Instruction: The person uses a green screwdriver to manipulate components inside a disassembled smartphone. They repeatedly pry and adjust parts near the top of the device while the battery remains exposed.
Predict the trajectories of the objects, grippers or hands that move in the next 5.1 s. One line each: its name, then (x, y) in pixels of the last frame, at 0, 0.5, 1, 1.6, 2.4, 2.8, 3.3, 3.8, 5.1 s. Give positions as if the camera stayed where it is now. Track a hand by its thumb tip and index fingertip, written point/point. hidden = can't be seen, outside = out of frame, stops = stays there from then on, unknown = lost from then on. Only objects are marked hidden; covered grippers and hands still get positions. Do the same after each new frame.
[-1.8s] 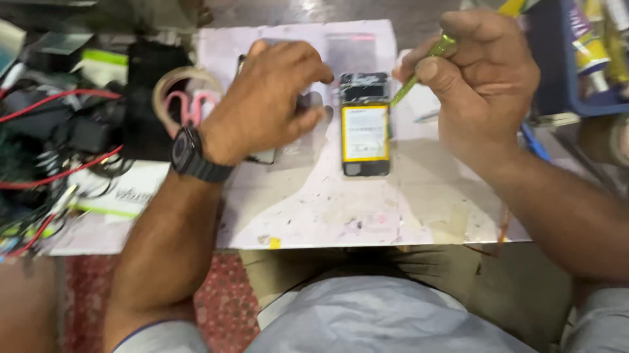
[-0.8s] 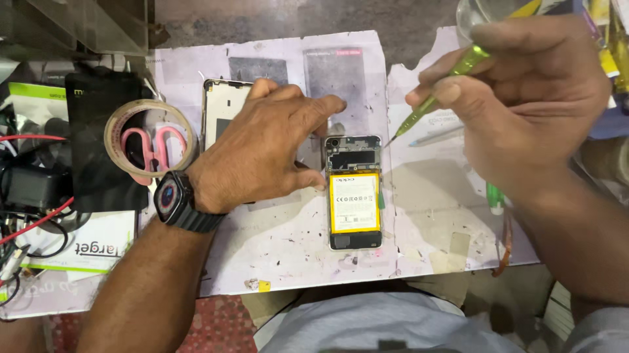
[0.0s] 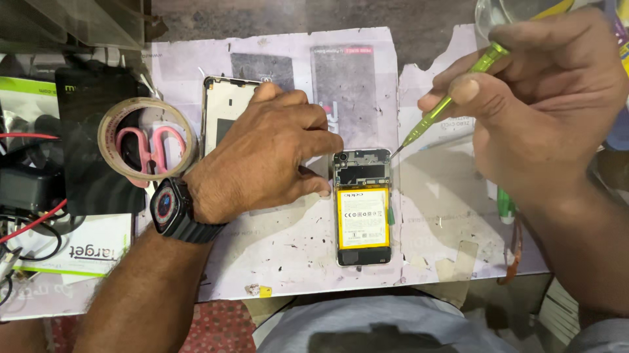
green screwdriver: (450, 99) (433, 104) (443, 100) (447, 101) (395, 173) (388, 175) (383, 179) (385, 177) (370, 190)
left hand: (324, 197)/(340, 152) (323, 192)/(335, 152) (319, 192)/(332, 152) (321, 192)/(331, 149) (320, 183)/(331, 158) (327, 182)/(330, 158) stops
right hand: (467, 75)/(509, 37) (447, 81)/(481, 43) (464, 69)/(491, 39) (470, 81)/(494, 52) (419, 161)/(447, 130) (411, 167)/(437, 134) (407, 169)/(429, 139) (408, 167)/(434, 137) (384, 203)/(379, 171)

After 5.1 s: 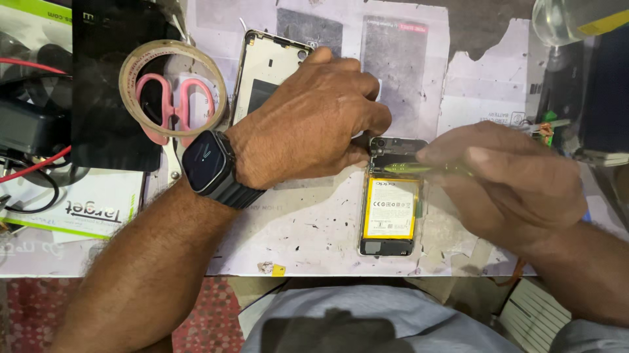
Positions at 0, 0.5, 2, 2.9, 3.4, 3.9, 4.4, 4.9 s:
green screwdriver: (430, 170) (426, 176) (416, 182) (416, 185) (406, 184) (409, 184) (421, 173) (427, 167)
right hand: (435, 187)/(457, 148) (430, 193)/(441, 166) (425, 193)/(428, 181) (423, 198)/(430, 187) (420, 203)/(425, 188) (422, 200)/(430, 184) (438, 185)/(452, 161) (447, 171)/(465, 144)

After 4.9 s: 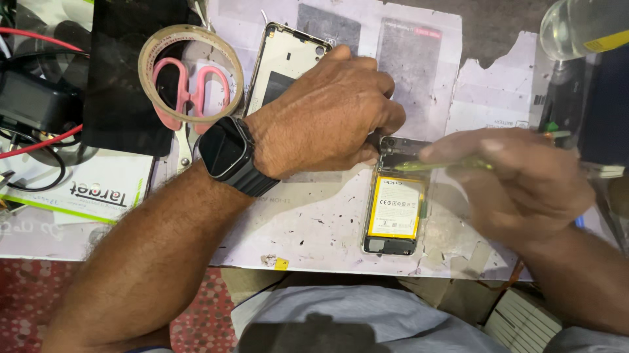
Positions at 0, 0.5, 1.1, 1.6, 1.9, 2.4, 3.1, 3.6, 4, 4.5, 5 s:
green screwdriver: (441, 166) (493, 135) (507, 122) (507, 115) (509, 112) (500, 106) (492, 108) (492, 109) (491, 112) (483, 113) (486, 116)
right hand: (459, 170)/(482, 143) (517, 132)/(551, 97) (516, 119)/(557, 83) (518, 106)/(558, 73) (522, 100)/(550, 70) (511, 94)/(538, 69) (499, 100)/(530, 74) (499, 100)/(535, 82) (497, 102)/(530, 84) (487, 103)/(520, 87) (486, 110)/(526, 85)

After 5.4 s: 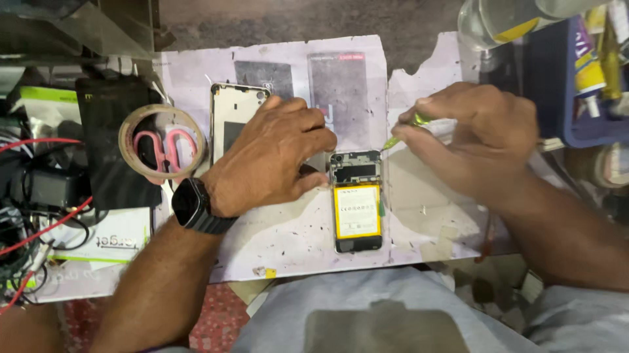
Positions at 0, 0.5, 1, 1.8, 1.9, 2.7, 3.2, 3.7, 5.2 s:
green screwdriver: (405, 132) (407, 150) (404, 155) (399, 152) (399, 151) (401, 160) (410, 152) (406, 161) (407, 154)
left hand: (323, 186)/(329, 150) (326, 195)/(329, 148) (329, 196)/(330, 144) (334, 189)/(327, 142) (334, 188)/(328, 142) (334, 180)/(328, 142) (338, 181)/(331, 144) stops
right hand: (401, 131)/(430, 108) (396, 144)/(430, 129) (390, 157)/(416, 144) (393, 155)/(414, 143) (394, 156)/(411, 144) (396, 166)/(402, 155) (408, 152)/(413, 142) (403, 167)/(409, 156) (413, 159)/(411, 148)

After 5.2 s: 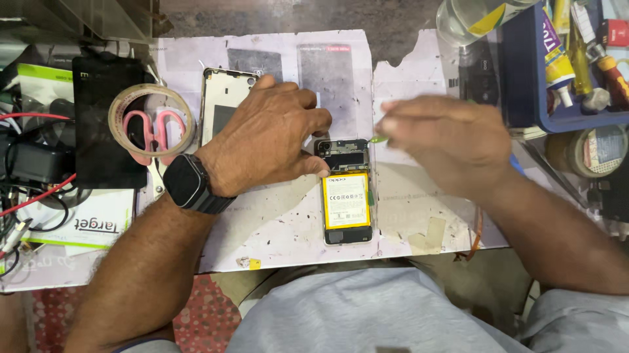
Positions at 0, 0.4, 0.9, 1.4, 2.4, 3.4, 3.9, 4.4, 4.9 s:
right hand: (392, 143)/(388, 128) (385, 152)/(385, 131) (388, 140)/(382, 120) (385, 141)/(383, 119) (387, 134)/(395, 113) (392, 139)/(392, 123) (390, 139)/(385, 124) stops

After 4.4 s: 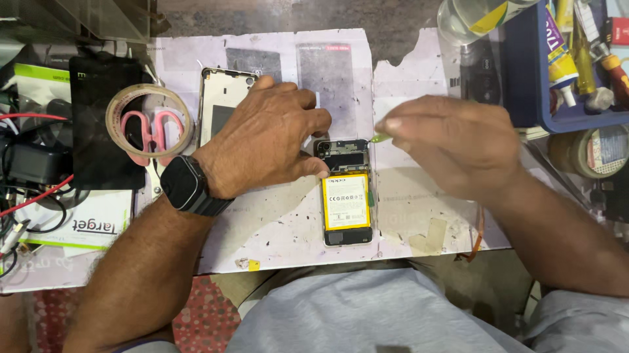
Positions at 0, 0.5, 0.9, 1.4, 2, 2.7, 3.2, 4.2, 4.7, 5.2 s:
green screwdriver: (387, 135) (388, 137) (389, 139) (388, 139) (395, 124) (403, 135) (429, 104) (385, 130) (384, 126) (381, 127)
left hand: (323, 176)/(316, 138) (323, 176)/(316, 138) (324, 176)/(317, 136) (323, 176)/(316, 137) (323, 177)/(315, 138) (353, 160)/(349, 144) (203, 122)/(202, 132) (325, 165)/(318, 143) stops
right hand: (393, 141)/(389, 127) (392, 141)/(388, 126) (392, 141)/(389, 122) (391, 141)/(388, 123) (401, 125)/(402, 97) (416, 136)/(432, 109) (452, 105)/(474, 74) (393, 130)/(424, 106) (394, 127)/(421, 106) (386, 129)/(413, 105)

